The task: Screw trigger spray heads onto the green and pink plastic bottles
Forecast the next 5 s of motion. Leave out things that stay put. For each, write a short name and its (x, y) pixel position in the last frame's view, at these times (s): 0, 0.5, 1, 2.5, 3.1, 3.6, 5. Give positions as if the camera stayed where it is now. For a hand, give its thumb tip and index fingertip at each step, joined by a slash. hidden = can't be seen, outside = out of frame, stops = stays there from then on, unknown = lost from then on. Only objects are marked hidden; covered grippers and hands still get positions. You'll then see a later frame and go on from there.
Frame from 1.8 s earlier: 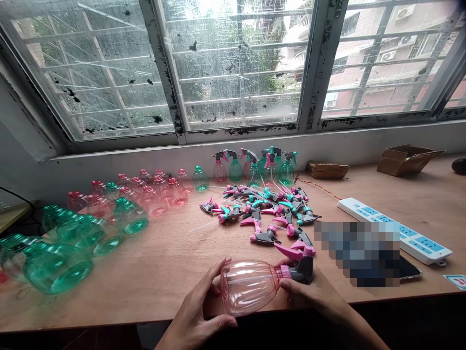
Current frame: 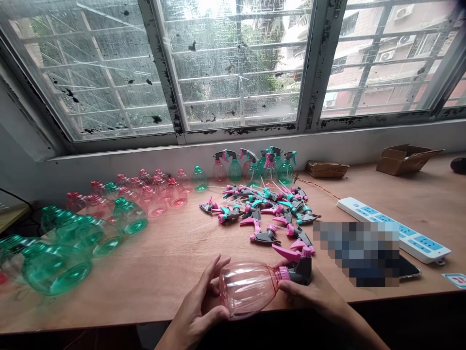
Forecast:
left hand: (226, 307)/(221, 256) (235, 318)/(222, 256) (232, 314)/(223, 257) (236, 322)/(226, 259) stops

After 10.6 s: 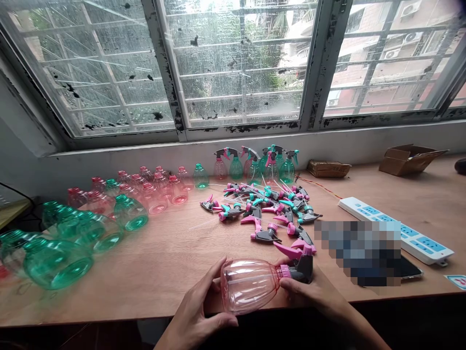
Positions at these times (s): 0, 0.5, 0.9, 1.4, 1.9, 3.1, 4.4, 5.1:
left hand: (235, 320)/(227, 258) (236, 317)/(228, 258) (235, 318)/(227, 258) (235, 319)/(227, 258) (235, 318)/(227, 258) (228, 304)/(225, 256) (238, 349)/(228, 262) (224, 305)/(226, 258)

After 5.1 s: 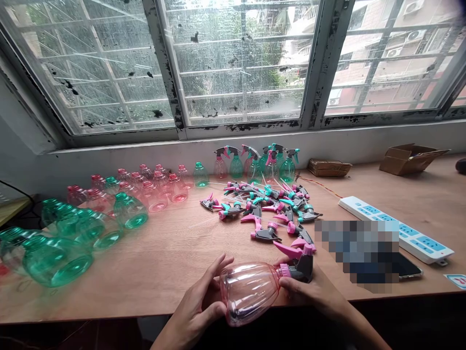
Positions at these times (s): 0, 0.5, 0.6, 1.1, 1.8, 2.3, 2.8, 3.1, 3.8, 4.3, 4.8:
pink bottle with trigger spray head: (253, 291) (253, 291) (253, 291) (253, 291) (254, 292) (254, 285) (255, 281) (255, 282) (257, 276) (255, 276) (255, 281)
left hand: (224, 303)/(226, 256) (223, 304)/(226, 257) (223, 304)/(227, 257) (226, 312)/(226, 257) (228, 319)/(226, 258) (227, 298)/(227, 259) (230, 306)/(223, 255) (230, 306)/(226, 257) (231, 304)/(226, 257) (233, 305)/(225, 253) (234, 312)/(226, 257)
right hand: (278, 278)/(278, 268) (278, 278)/(278, 269) (278, 278)/(278, 270) (278, 279)/(278, 268) (278, 278)/(277, 267) (279, 276)/(278, 268) (279, 273)/(279, 265) (280, 272)/(279, 263) (281, 269)/(280, 262) (280, 273)/(279, 265) (280, 275)/(278, 265)

